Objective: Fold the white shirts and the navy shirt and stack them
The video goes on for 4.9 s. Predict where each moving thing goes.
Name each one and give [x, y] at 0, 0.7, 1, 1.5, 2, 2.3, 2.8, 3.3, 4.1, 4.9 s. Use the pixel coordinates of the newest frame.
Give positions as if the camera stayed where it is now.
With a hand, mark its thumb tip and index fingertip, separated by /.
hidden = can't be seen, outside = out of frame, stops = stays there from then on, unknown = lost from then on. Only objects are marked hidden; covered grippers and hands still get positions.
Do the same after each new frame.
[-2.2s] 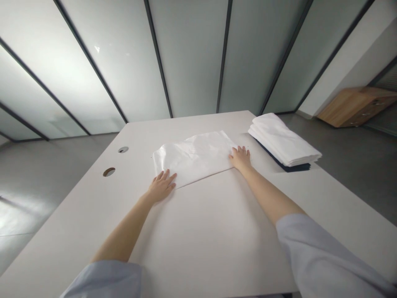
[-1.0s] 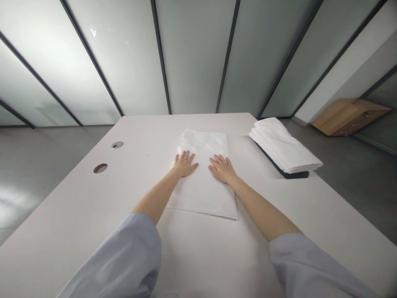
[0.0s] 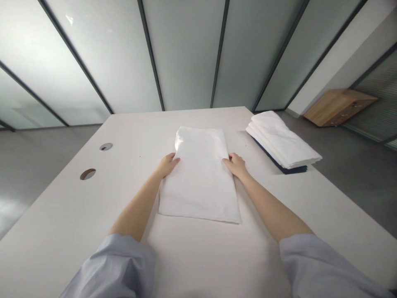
white shirt: [200, 169] [201, 170] [200, 170] [198, 163] [194, 132] [193, 161] [194, 160] [196, 161] [194, 166] [195, 168]
left hand: [179, 159]/[180, 156] [179, 163]/[178, 151] [179, 162]/[177, 154] [170, 145]/[170, 136] [165, 158]/[168, 152] [165, 184]/[172, 173] [166, 179]/[170, 168] [169, 180]/[176, 168] [170, 166]/[165, 170] [194, 166]/[189, 155]
right hand: [224, 159]/[226, 158] [225, 161]/[220, 152] [224, 165]/[219, 153] [230, 142]/[224, 135] [226, 154]/[222, 149] [222, 179]/[214, 170] [221, 169]/[217, 164] [221, 176]/[218, 167] [222, 162]/[224, 170] [202, 164]/[201, 155]

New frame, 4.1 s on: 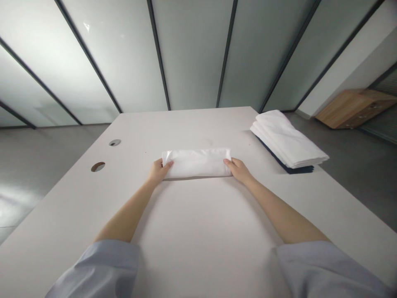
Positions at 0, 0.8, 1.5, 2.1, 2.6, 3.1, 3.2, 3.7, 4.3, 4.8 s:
white shirt: [197, 163] [197, 165] [197, 166] [203, 167] [206, 169] [254, 150] [265, 144] [295, 127] [288, 134] [293, 134]
left hand: [173, 162]/[169, 166] [196, 163]/[192, 153] [170, 162]/[166, 156] [164, 159]/[162, 155] [164, 158]/[163, 154] [162, 157]/[162, 155] [162, 157]/[162, 155] [160, 158]/[162, 156] [163, 159]/[163, 157] [180, 168]/[174, 157]
right hand: [224, 160]/[227, 169] [204, 161]/[204, 152] [211, 167]/[221, 162] [199, 166]/[208, 159] [203, 165]/[212, 164] [248, 144]/[260, 145] [258, 137]/[271, 138] [291, 114]/[306, 122] [289, 119]/[302, 114] [214, 161]/[217, 151]

